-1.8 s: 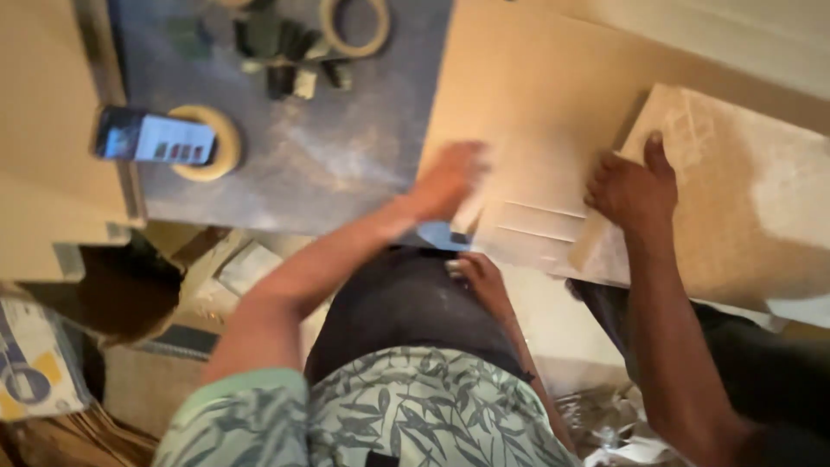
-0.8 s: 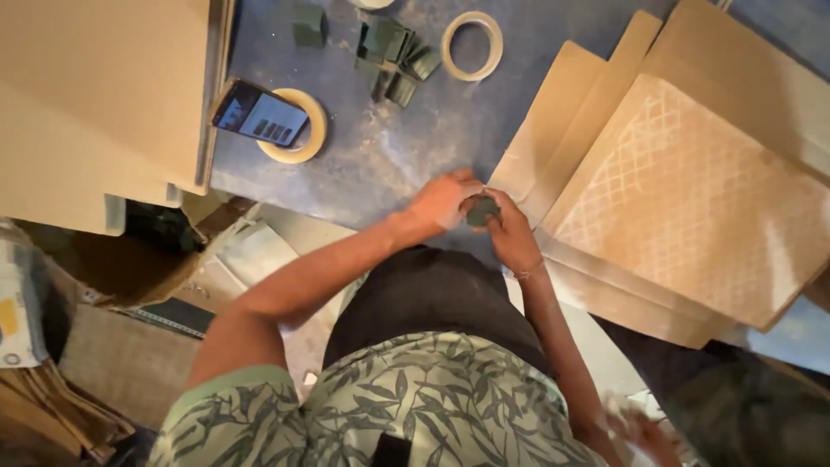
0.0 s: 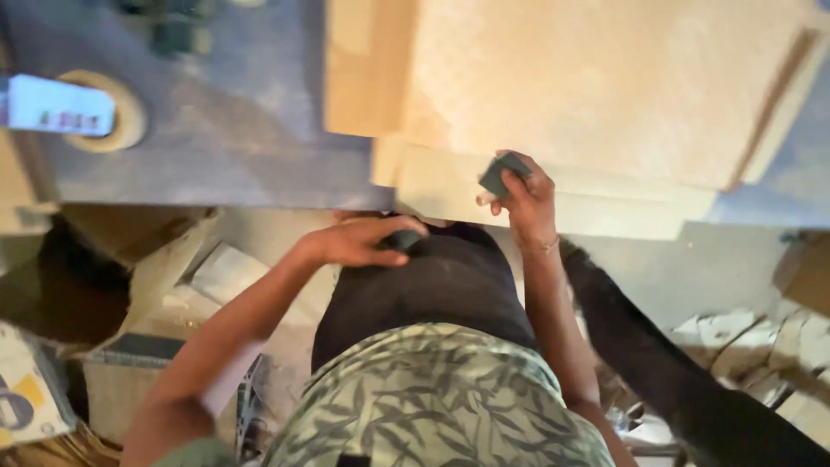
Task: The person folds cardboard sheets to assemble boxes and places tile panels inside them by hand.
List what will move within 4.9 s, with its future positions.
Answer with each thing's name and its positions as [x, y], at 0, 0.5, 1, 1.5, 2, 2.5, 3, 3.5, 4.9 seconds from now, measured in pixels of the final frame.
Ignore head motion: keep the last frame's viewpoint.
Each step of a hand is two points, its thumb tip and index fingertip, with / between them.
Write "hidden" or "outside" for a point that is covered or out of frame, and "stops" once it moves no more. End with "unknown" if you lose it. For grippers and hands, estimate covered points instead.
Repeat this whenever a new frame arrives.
die-cut cardboard box sheet: [571, 104] [571, 104] [571, 104] [571, 104] [571, 104] [571, 104] [571, 104] [571, 104] [503, 102]
beige lattice-backed tile panel: [597, 78] [597, 78] [597, 78] [597, 78] [518, 88] [487, 92] [487, 107] [534, 104] [540, 81]
dark green corner protector: [503, 174] [646, 160] [645, 166] [635, 164] [626, 170] [637, 181] [637, 187] [640, 186] [645, 160]
dark green corner protector: [403, 241] [406, 256] [308, 156] [242, 154] [261, 143] [292, 139] [309, 154] [300, 165] [299, 149]
left hand: [403, 264]/[424, 237] [401, 278]/[420, 252] [317, 171]/[310, 154] [243, 162]/[226, 154] [262, 147]/[258, 137] [307, 136]/[303, 126] [309, 148]/[319, 149] [300, 158]/[309, 165] [298, 158]/[251, 161]
right hand: [505, 173]/[502, 157] [656, 177]/[657, 146] [624, 176]/[645, 171] [666, 163]/[653, 152] [634, 168]/[631, 159] [644, 176]/[634, 171] [647, 175]/[644, 174] [649, 181]/[647, 172] [652, 165]/[673, 172]

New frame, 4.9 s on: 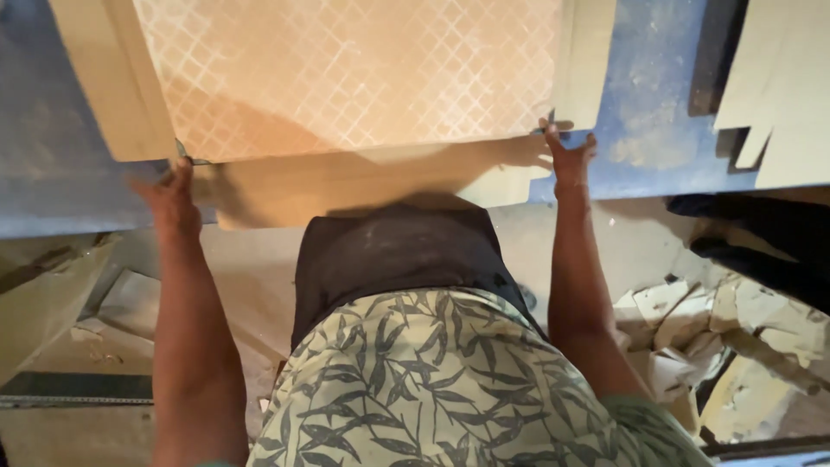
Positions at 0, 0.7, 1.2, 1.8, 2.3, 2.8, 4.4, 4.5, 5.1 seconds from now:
die-cut cardboard box sheet: [350, 84] [380, 83] [375, 77] [285, 40] [268, 11] [236, 31] hidden hidden hidden
beige lattice-backed tile panel: [357, 71] [357, 71] [357, 71] [283, 9] outside [138, 41] hidden hidden hidden
die-cut cardboard box sheet: hidden hidden hidden hidden hidden hidden outside outside [315, 131]
left hand: [183, 164]/[131, 174] [230, 159]/[234, 113] [212, 155]/[206, 104] [53, 148]/[75, 141] [259, 114]/[199, 142] [261, 143]/[208, 123] outside outside [266, 198]/[284, 171]
right hand: [551, 127]/[574, 132] [531, 116]/[552, 66] [539, 125]/[559, 71] [475, 153]/[483, 120] [470, 102]/[520, 70] [310, 160]/[300, 132] [114, 150]/[106, 126] [107, 147]/[100, 118] [406, 221]/[400, 228]

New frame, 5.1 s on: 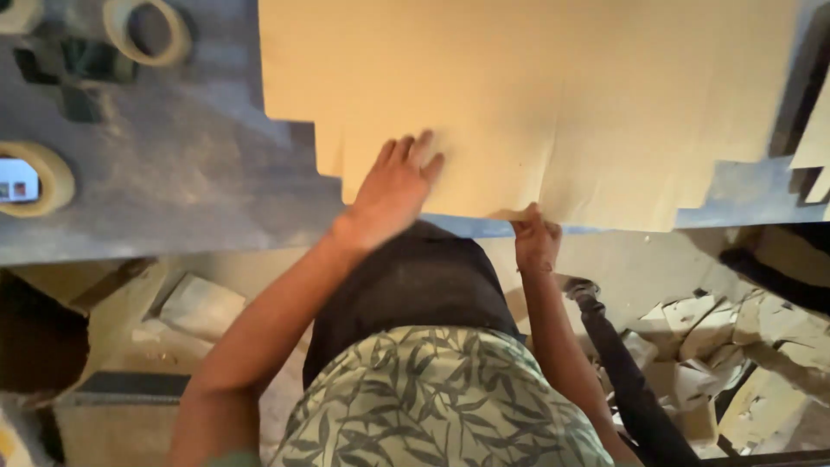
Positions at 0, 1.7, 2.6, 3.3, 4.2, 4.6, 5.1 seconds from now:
die-cut cardboard box sheet: [519, 97] [535, 91] [490, 67] [450, 53] stops
dark green corner protector: hidden hidden hidden [151, 153] [369, 189] [404, 224] [422, 231]
right hand: [535, 210]/[529, 218] [487, 168]/[452, 198] [541, 147]/[532, 164] [324, 213]/[326, 206] [369, 188]/[372, 174] [396, 213]/[392, 195] [419, 232]/[427, 219]

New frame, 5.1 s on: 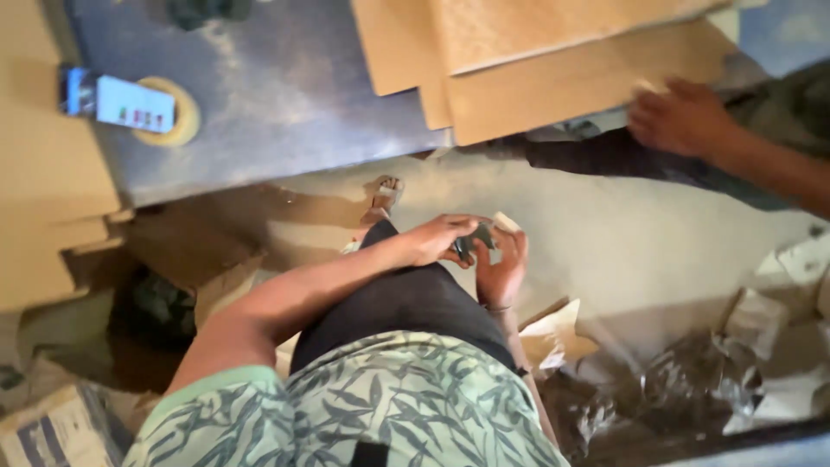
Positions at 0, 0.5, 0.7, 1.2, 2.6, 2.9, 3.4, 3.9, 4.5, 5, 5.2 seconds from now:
die-cut cardboard box sheet: [532, 58] [532, 58] [532, 58] [532, 58] [532, 58] [587, 50] [581, 92] [608, 100] [601, 79] [664, 66] [662, 69]
beige lattice-backed tile panel: [558, 23] [558, 23] [558, 23] [558, 23] [574, 63] [613, 70] stops
dark green corner protector: [482, 237] [478, 247] [494, 240] [612, 188] [685, 189] [685, 178] [729, 165] hidden hidden hidden hidden
dark green corner protector: [460, 246] [456, 193] [419, 132] [365, 144] [366, 160] [380, 153] [380, 153] hidden hidden hidden hidden
left hand: [475, 220]/[489, 224] [470, 198]/[475, 187] [436, 148]/[434, 135] [373, 144]/[358, 135] [370, 158]/[316, 155] [383, 147]/[323, 144] [434, 128]/[423, 128] [453, 141]/[445, 107] [403, 149]/[393, 107] [362, 162]/[388, 153] [438, 192]/[450, 175]
right hand: [479, 238]/[490, 227] [486, 250]/[493, 231] [506, 245]/[503, 234] [627, 196]/[624, 189] [677, 210]/[687, 196] [683, 208]/[686, 183] [728, 165]/[742, 153] [737, 164]/[755, 134] [675, 184]/[708, 137] [672, 175]/[717, 136] [668, 187]/[711, 144]

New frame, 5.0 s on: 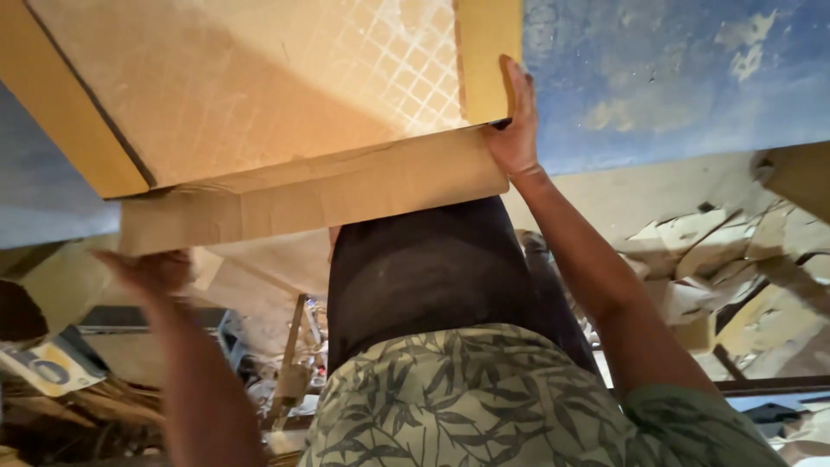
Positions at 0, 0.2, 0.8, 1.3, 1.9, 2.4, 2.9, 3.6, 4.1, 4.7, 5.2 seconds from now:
die-cut cardboard box sheet: [272, 110] [292, 96] [294, 50] [330, 34] outside hidden hidden hidden hidden hidden hidden
beige lattice-backed tile panel: [266, 78] [266, 78] [297, 41] [325, 14] outside hidden hidden hidden hidden hidden hidden
die-cut cardboard box sheet: hidden hidden hidden hidden outside outside outside outside [343, 48] [362, 40] [350, 24]
left hand: [96, 248]/[142, 205] [221, 230]/[235, 196] [273, 130]/[237, 149] [333, 117]/[272, 115] [213, 81]/[197, 49] outside outside [122, 207]/[99, 158] [358, 130]/[360, 57] [342, 110]/[360, 59] outside
right hand: [483, 115]/[509, 60] [478, 136]/[508, 70] [563, 52]/[537, 32] [632, 79]/[589, 51] [494, 128]/[508, 106] [312, 126]/[329, 117] [254, 121]/[275, 102] [241, 154]/[245, 103] [442, 141]/[440, 144] [404, 74]/[366, 119] [374, 116]/[353, 165]

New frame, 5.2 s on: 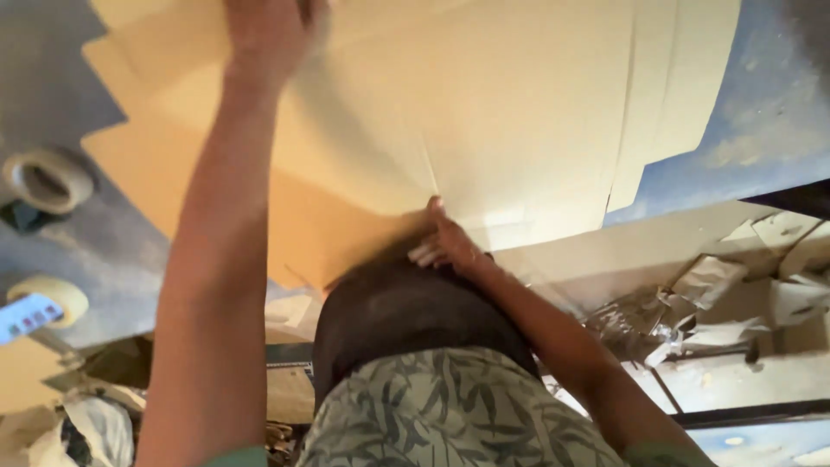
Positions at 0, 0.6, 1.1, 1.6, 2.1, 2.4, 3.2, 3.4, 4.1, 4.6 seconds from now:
die-cut cardboard box sheet: [415, 117] [441, 128] [463, 119] [453, 127] stops
dark green corner protector: hidden hidden hidden hidden hidden hidden [23, 154] [12, 125] outside [273, 159]
left hand: [334, 17]/outside [380, 92]/[362, 43] [399, 175]/[377, 124] [207, 333]/[167, 355] [263, 241]/[214, 225] [169, 312]/[105, 332] [177, 176]/[97, 156] [72, 136]/[11, 110] outside [257, 150]/[264, 150]
right hand: [439, 195]/[419, 234] [455, 188]/[429, 219] [487, 213]/[466, 218] [579, 261]/[586, 275] [491, 230]/[498, 227] [566, 246]/[566, 240] [500, 223]/[503, 225] [496, 230]/[498, 237] [467, 278]/[466, 271] [299, 166]/[301, 144]

